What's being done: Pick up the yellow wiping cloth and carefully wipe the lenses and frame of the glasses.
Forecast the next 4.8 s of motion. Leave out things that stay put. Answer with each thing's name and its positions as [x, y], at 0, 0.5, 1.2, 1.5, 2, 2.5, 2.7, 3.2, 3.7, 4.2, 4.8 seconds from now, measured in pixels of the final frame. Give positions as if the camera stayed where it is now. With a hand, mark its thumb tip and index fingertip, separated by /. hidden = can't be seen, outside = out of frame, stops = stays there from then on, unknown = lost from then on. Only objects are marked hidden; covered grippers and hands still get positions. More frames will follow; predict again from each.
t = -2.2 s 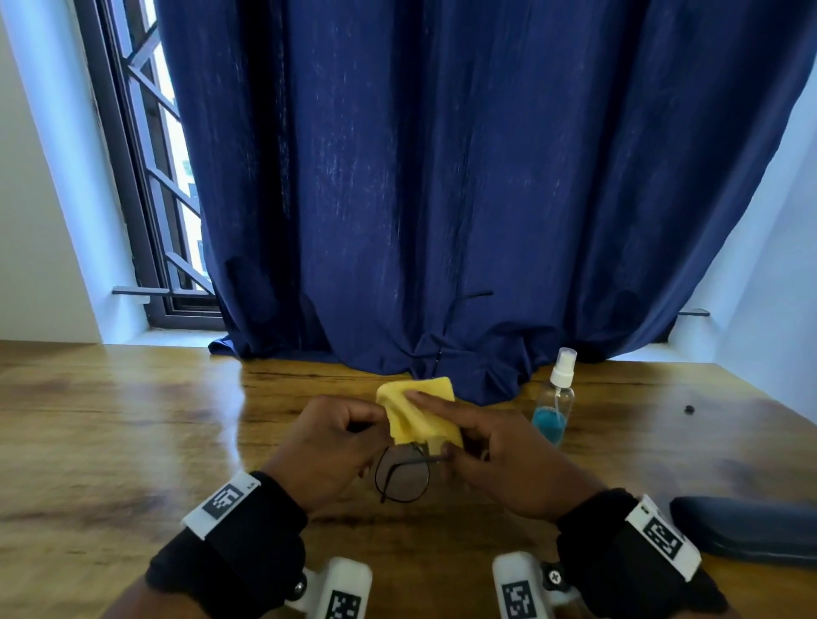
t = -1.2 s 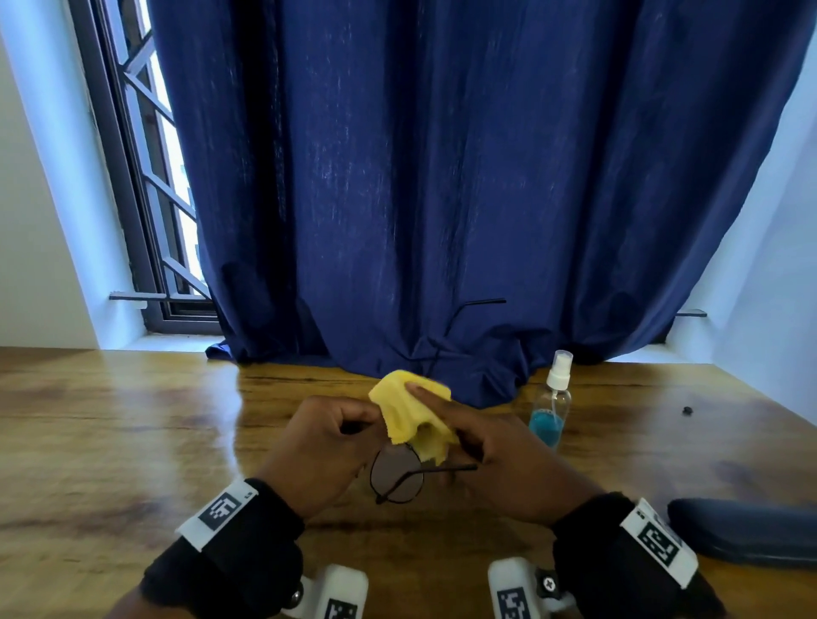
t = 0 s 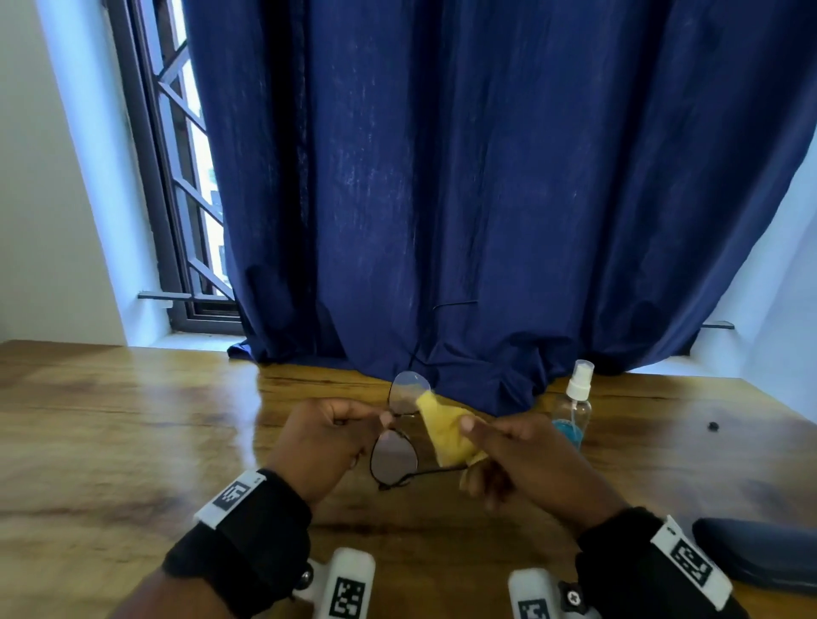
yellow wiping cloth: [447, 429] [451, 439] [448, 431] [435, 443] [424, 448] [453, 441] [442, 456] [436, 446] [457, 433] [449, 455] [456, 482]
thin black-framed glasses: [401, 425] [410, 426] [418, 425] [419, 429] [407, 414] [400, 411] [400, 409] [395, 402] [401, 412] [417, 426] [437, 433]
left hand: [385, 417]/[391, 427] [394, 426]/[397, 428] [401, 426]/[406, 430] [403, 428]/[406, 431] [393, 414]/[394, 417] [384, 412]/[387, 416] [382, 411]/[386, 416] [379, 402]/[382, 406] [386, 412]/[390, 417] [402, 425]/[405, 428] [427, 437]/[433, 443]
right hand: [462, 421]/[464, 459] [471, 412]/[453, 413] [440, 449]/[441, 453] [440, 466]/[431, 462] [444, 487]/[434, 487] [462, 468]/[453, 475] [445, 479]/[440, 482] [441, 477]/[439, 483] [464, 459]/[459, 467] [458, 427]/[458, 456] [442, 452]/[443, 457]

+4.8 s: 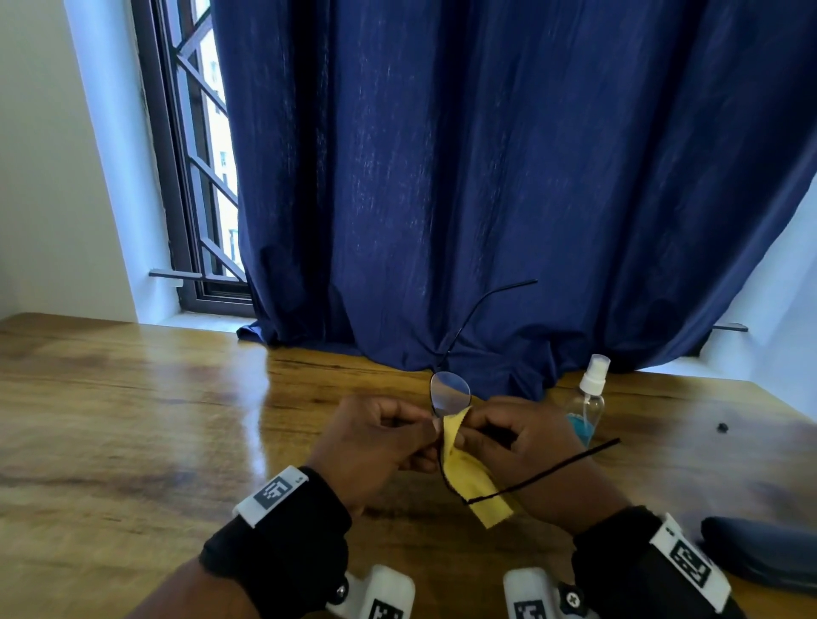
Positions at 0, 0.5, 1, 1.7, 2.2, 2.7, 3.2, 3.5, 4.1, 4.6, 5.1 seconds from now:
yellow wiping cloth: [467, 470] [471, 473] [471, 469] [471, 470] [472, 473] [472, 475] [462, 470] [491, 427] [462, 415] stops
thin black-framed glasses: [449, 421] [452, 420] [452, 419] [447, 427] [451, 426] [452, 427] [441, 426] [451, 441] [458, 458] [458, 454] [455, 448]
left hand: [440, 424]/[446, 430] [440, 426]/[447, 431] [442, 425]/[448, 429] [437, 426]/[441, 428] [439, 427]/[443, 431] [438, 426]/[444, 430] [428, 423]/[433, 426] [435, 435]/[435, 441] [443, 446]/[444, 452] [439, 442]/[448, 452] [438, 441]/[446, 448]
right hand: [454, 440]/[455, 445] [453, 436]/[465, 444] [453, 428]/[461, 435] [458, 435]/[455, 437] [458, 431]/[460, 442] [458, 437]/[462, 443] [455, 437]/[451, 436] [493, 400]/[496, 401] [460, 439]/[457, 415] [464, 451]/[465, 431] [468, 439]/[465, 431]

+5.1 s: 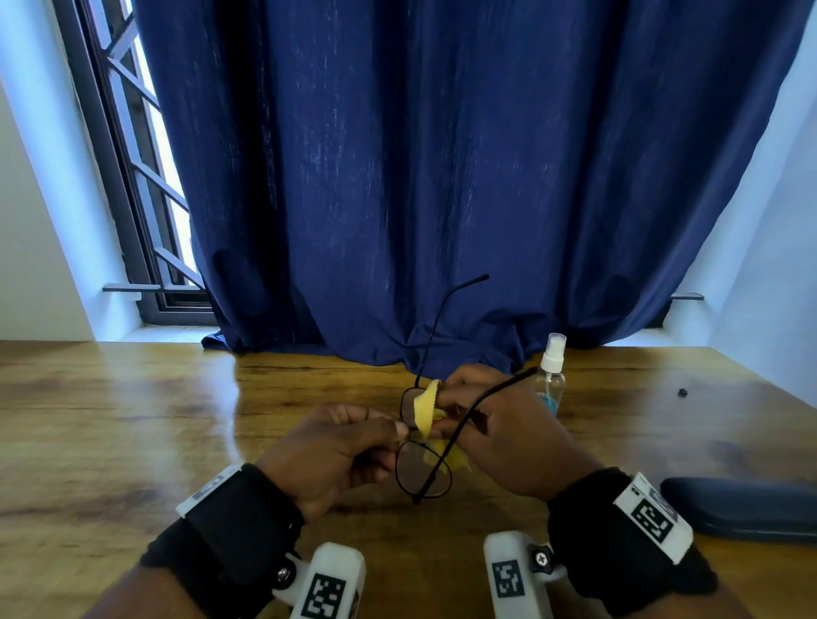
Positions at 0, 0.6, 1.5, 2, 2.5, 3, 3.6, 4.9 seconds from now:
yellow wiping cloth: [426, 407] [442, 402] [417, 403] [421, 403] [424, 393] [418, 381] [416, 389] [436, 447]
thin black-framed glasses: [419, 437] [421, 436] [421, 449] [417, 443] [408, 420] [412, 420] [425, 435] [412, 406]
left hand: [401, 432]/[410, 438] [407, 432]/[413, 441] [412, 440]/[414, 445] [406, 435]/[407, 440] [392, 411]/[399, 417] [394, 412]/[398, 420] [410, 424]/[412, 433] [400, 407]/[401, 413]
right hand: [428, 427]/[428, 419] [444, 409]/[439, 409] [427, 413]/[417, 424] [427, 413]/[411, 414] [438, 408]/[443, 414] [437, 408]/[435, 421] [429, 418]/[425, 431] [418, 427]/[421, 429]

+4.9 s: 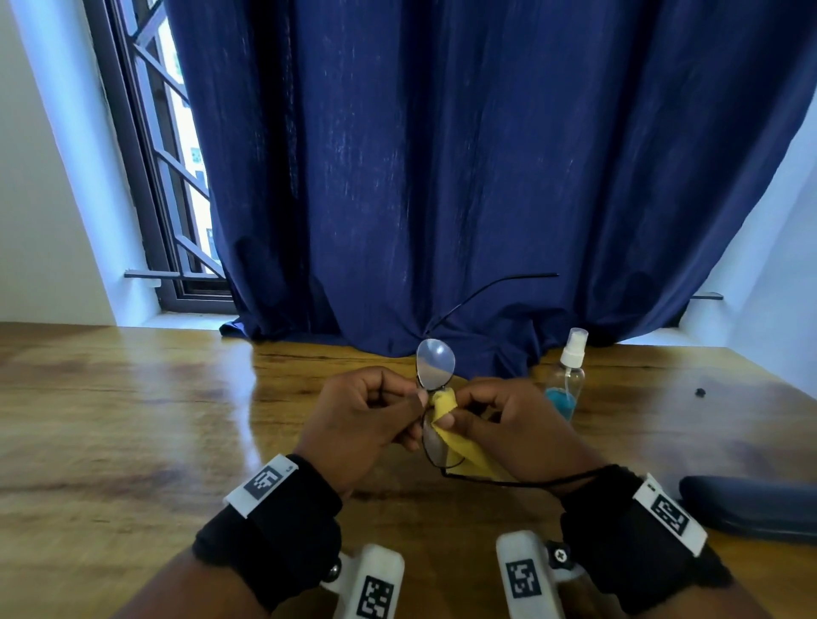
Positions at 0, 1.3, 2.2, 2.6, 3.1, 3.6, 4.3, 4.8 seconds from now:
yellow wiping cloth: [457, 438] [460, 393] [461, 410] [468, 413] [467, 424] [475, 420] [467, 419] [485, 418]
thin black-framed glasses: [434, 397] [443, 420] [450, 433] [454, 438] [440, 426] [448, 434] [448, 428] [447, 423]
left hand: [423, 398]/[423, 403] [431, 415]/[430, 421] [440, 425]/[438, 433] [447, 432]/[443, 438] [434, 420]/[430, 425] [442, 429]/[435, 434] [441, 421]/[434, 429] [440, 415]/[434, 423]
right hand: [439, 418]/[442, 419] [458, 389]/[451, 382] [449, 395]/[446, 387] [455, 390]/[455, 386] [445, 407]/[443, 400] [465, 383]/[467, 384] [447, 389]/[449, 386] [471, 377]/[473, 377]

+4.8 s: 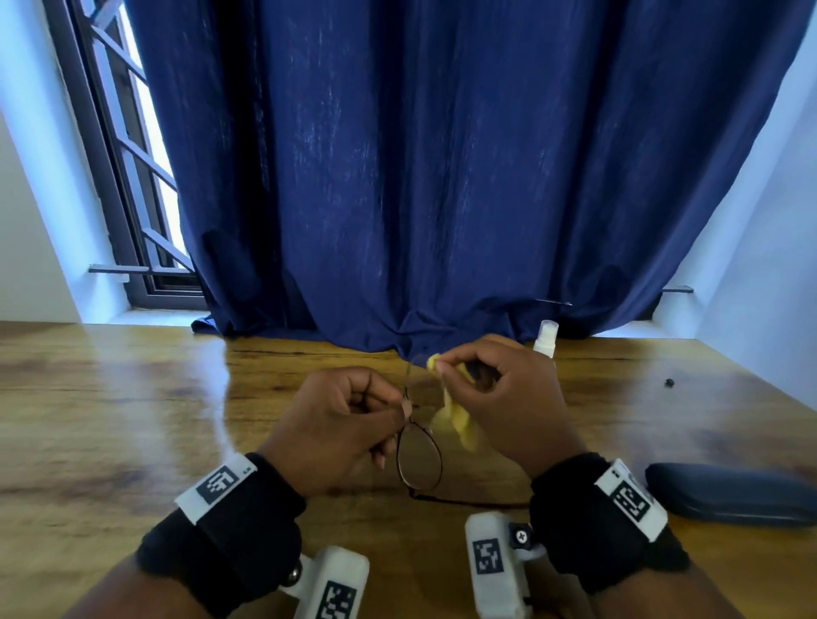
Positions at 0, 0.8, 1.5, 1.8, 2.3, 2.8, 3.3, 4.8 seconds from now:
yellow wiping cloth: [454, 411] [397, 392] [392, 404] [396, 401] [391, 404] [399, 404] [453, 384] [459, 357]
thin black-framed glasses: [416, 416] [382, 367] [370, 365] [377, 369] [360, 354] [369, 356] [360, 343] [417, 375]
left hand: [409, 408]/[403, 417] [366, 366]/[370, 379] [354, 362]/[359, 375] [362, 364]/[370, 378] [343, 353]/[349, 368] [353, 357]/[362, 371] [340, 348]/[350, 349] [396, 365]/[410, 373]
right hand: [441, 370]/[443, 370] [415, 401]/[383, 380] [438, 414]/[376, 384] [441, 417]/[375, 377] [449, 409]/[395, 416] [424, 420]/[362, 379] [469, 372]/[462, 378] [439, 359]/[437, 379]

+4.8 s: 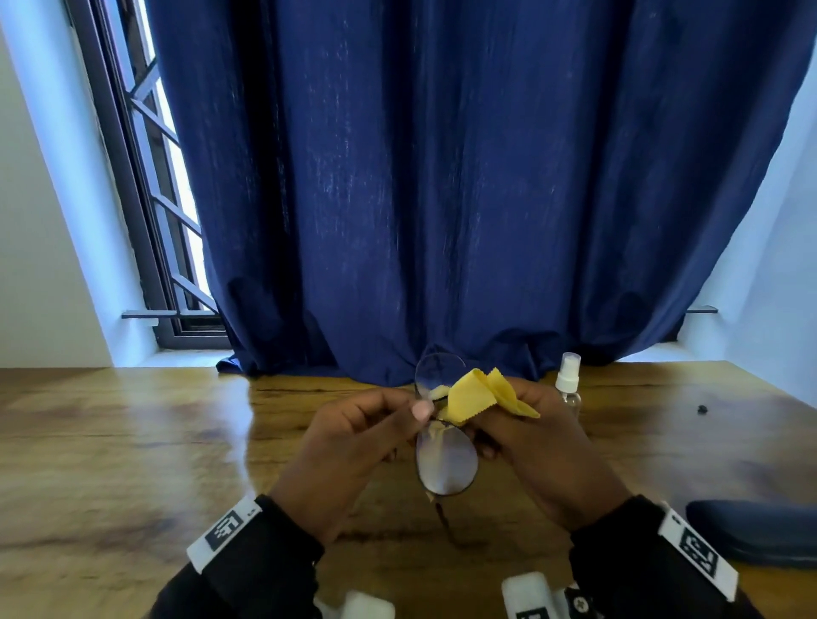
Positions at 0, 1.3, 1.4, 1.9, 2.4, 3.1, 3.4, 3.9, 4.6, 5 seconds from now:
yellow wiping cloth: [483, 396] [474, 395] [449, 381] [479, 405] [445, 414] [445, 404] [440, 409] [437, 408] [452, 394] [468, 417]
thin black-framed glasses: [442, 416] [436, 423] [431, 419] [440, 427] [424, 470] [426, 430] [423, 422] [413, 477] [435, 426] [440, 457]
left hand: [420, 408]/[434, 414] [432, 415]/[432, 429] [423, 414]/[427, 425] [433, 424]/[440, 422] [431, 422]/[446, 410] [424, 411]/[436, 405] [419, 410]/[430, 401] [424, 420]/[433, 403] [427, 416]/[437, 409] [445, 440]/[458, 441]
right hand: [463, 398]/[462, 419] [465, 391]/[457, 371] [448, 414]/[433, 395] [475, 388]/[470, 374] [452, 411]/[432, 391] [451, 415]/[431, 374] [455, 413]/[442, 377] [436, 446]/[422, 395] [451, 412]/[445, 381] [459, 390]/[466, 393]

